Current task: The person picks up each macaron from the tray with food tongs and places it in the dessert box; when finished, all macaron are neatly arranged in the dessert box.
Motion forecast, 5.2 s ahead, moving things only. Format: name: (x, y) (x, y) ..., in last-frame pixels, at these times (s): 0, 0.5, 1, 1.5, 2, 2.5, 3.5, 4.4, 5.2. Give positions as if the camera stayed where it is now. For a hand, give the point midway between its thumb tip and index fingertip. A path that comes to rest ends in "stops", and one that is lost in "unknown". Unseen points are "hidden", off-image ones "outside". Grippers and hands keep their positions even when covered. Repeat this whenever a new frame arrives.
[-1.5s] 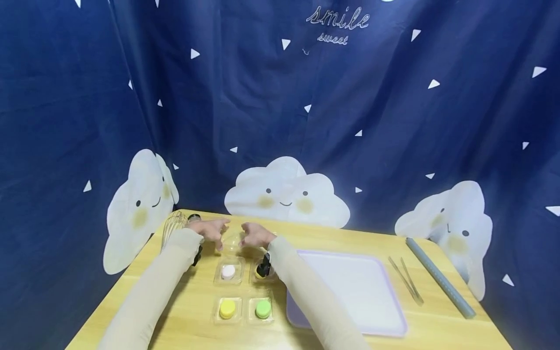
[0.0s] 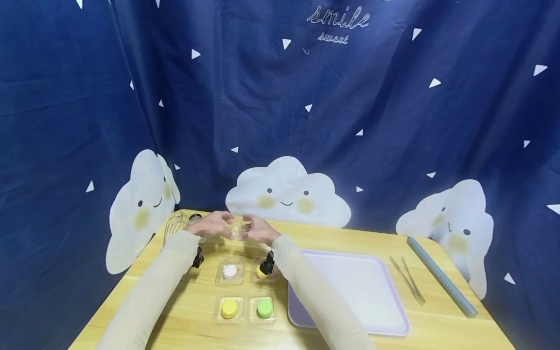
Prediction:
clear plastic dome lid: (238, 228) (242, 224) (249, 205) (237, 214) (235, 221) (237, 225) (236, 256) (228, 297) (228, 302)
left hand: (232, 228) (235, 219) (233, 204) (237, 213) (235, 218) (229, 221) (232, 255) (228, 297) (227, 303)
right hand: (237, 229) (243, 223) (255, 204) (244, 218) (244, 220) (239, 222) (239, 254) (229, 297) (229, 305)

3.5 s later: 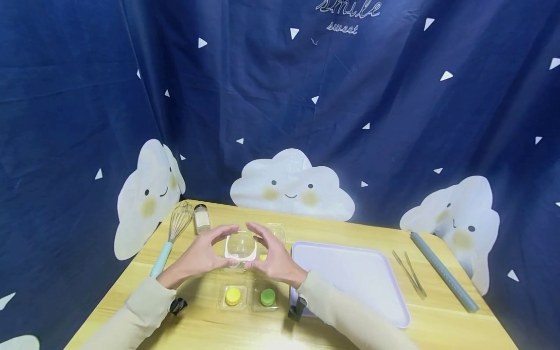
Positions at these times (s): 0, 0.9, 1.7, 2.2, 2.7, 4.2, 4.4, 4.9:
clear plastic dome lid: (241, 247) (232, 286) (232, 291) stops
left hand: (237, 246) (232, 287) (231, 293) (230, 294) (229, 294) (242, 175) (252, 181) (266, 213)
right hand: (243, 245) (233, 287) (233, 294) (234, 295) (234, 294) (277, 180) (285, 183) (288, 213)

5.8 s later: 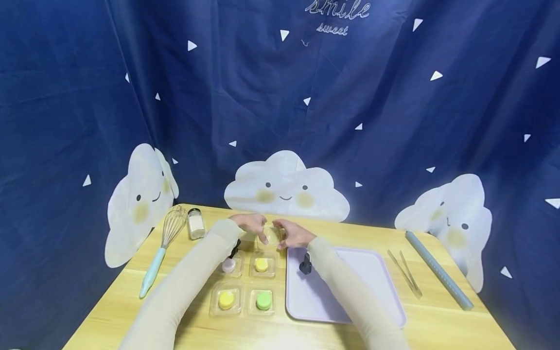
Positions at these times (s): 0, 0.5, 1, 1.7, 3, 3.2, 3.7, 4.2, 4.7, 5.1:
clear plastic dome lid: (270, 236) (270, 230) (272, 218) (268, 206) (265, 208) (264, 220) (266, 233) (264, 263) (261, 288) (261, 294)
left hand: (265, 234) (262, 231) (266, 213) (266, 202) (259, 210) (260, 219) (262, 234) (261, 262) (255, 288) (257, 295)
right hand: (274, 237) (272, 230) (275, 221) (273, 208) (270, 206) (272, 214) (271, 234) (266, 264) (262, 289) (263, 295)

